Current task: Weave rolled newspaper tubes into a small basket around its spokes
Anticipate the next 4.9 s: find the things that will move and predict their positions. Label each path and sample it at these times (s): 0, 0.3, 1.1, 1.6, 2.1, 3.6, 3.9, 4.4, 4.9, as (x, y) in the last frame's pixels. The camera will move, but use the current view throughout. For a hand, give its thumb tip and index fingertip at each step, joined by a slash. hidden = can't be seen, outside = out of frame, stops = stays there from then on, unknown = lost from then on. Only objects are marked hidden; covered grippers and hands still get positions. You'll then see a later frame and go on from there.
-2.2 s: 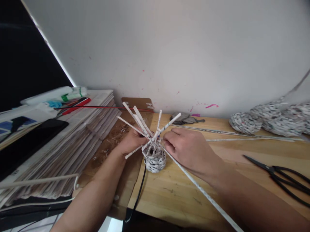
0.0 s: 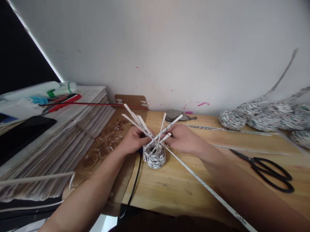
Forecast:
small woven newspaper basket with spokes: (155, 155) (156, 155) (159, 151) (174, 160) (175, 154) stops
left hand: (156, 141)/(155, 138) (156, 142)/(155, 139) (155, 136)/(153, 136) (174, 144)/(172, 145) (176, 138)/(174, 138) (182, 138)/(177, 136) (175, 140)/(171, 141) (174, 141)/(177, 140) (174, 139)/(177, 140)
right hand: (162, 137)/(163, 144) (161, 134)/(161, 143) (173, 154)/(171, 152) (180, 148)/(180, 152) (177, 145)/(178, 143) (182, 137)/(182, 140) (179, 139)/(180, 140) (178, 141)/(176, 140) (178, 141)/(176, 140)

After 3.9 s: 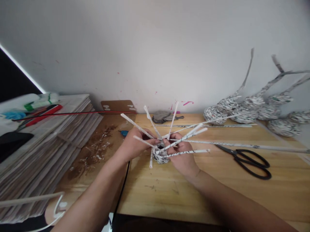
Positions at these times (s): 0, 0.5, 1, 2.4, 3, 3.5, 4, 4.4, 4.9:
small woven newspaper basket with spokes: (161, 152) (161, 154) (161, 153) (165, 159) (163, 159) (162, 158) (161, 158) (161, 160) (160, 162)
right hand: (163, 140)/(164, 141) (162, 142)/(161, 141) (163, 142)/(161, 142) (164, 147)/(162, 148) (165, 144)/(165, 146) (165, 145)/(164, 145) (164, 146)/(163, 145) (161, 148)/(162, 145) (163, 149)/(164, 140)

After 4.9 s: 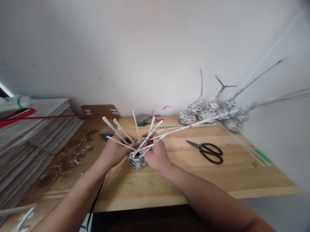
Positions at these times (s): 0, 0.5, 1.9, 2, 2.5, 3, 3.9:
small woven newspaper basket with spokes: (138, 158) (138, 156) (136, 160) (135, 160) (133, 163) (134, 164) (135, 174)
left hand: (138, 144)/(138, 143) (137, 143)/(137, 143) (141, 146)/(140, 145) (139, 147)/(138, 146) (134, 148)/(133, 147) (134, 151)/(134, 149) (137, 156)/(135, 155)
right hand: (141, 146)/(142, 138) (143, 145)/(142, 144) (144, 144)/(142, 138) (142, 144)/(142, 146) (144, 144)/(147, 144) (139, 147)/(139, 140) unknown

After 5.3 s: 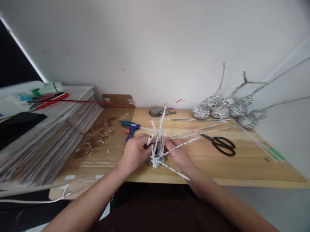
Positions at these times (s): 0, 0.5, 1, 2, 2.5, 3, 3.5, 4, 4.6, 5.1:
small woven newspaper basket with spokes: (157, 155) (155, 155) (155, 155) (153, 154) (154, 155) (154, 155) (152, 156) (152, 157) (155, 154) (158, 144)
left hand: (153, 145)/(158, 146) (150, 141)/(151, 144) (158, 142)/(155, 140) (149, 140)/(150, 140) (150, 143)/(152, 137) (149, 144)/(150, 142) (150, 143)/(154, 146) (151, 143)/(151, 145) (160, 153)/(160, 139) (156, 145)/(159, 129)
right hand: (161, 137)/(160, 147) (158, 141)/(157, 143) (158, 143)/(157, 142) (158, 142)/(158, 144) (157, 142)/(158, 143) (157, 143)/(157, 145) (155, 145)/(159, 145) (153, 146)/(157, 146) (157, 141)/(157, 141) (158, 133)/(158, 133)

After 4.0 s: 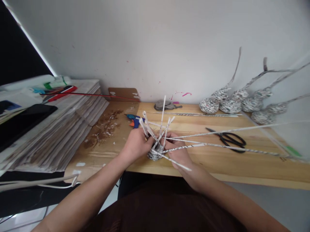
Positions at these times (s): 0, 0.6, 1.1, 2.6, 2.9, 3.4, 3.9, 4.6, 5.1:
small woven newspaper basket with spokes: (156, 150) (159, 146) (162, 137) (166, 136) (166, 135) (165, 138) stops
left hand: (155, 136)/(156, 139) (164, 146)/(164, 132) (160, 137)/(164, 122) (164, 126)/(166, 123) (162, 129)/(165, 123) (161, 130)/(163, 126) (163, 126)/(161, 125) (157, 129)/(155, 125) (166, 126)/(164, 127)
right hand: (158, 139)/(162, 140) (161, 134)/(162, 134) (163, 126)/(163, 126) (165, 125)/(165, 125) (165, 124)/(165, 125) (164, 126)/(164, 127) stops

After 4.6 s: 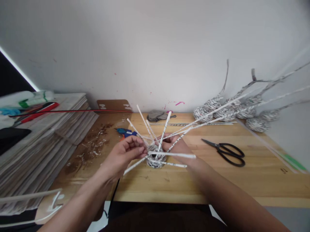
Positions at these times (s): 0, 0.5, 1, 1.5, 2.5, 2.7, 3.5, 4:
left hand: (146, 150)/(144, 144) (157, 144)/(155, 144) (156, 144)/(153, 144) (155, 144)/(153, 143) (150, 143)/(154, 136) (150, 143)/(154, 137) (149, 145)/(157, 141) (154, 145)/(156, 141)
right hand: (155, 144)/(156, 144) (156, 143)/(157, 144) (156, 151)/(152, 147) (163, 132)/(166, 135) (156, 140)/(160, 140) (155, 140)/(162, 141) (159, 152)/(157, 139) (161, 155)/(156, 145)

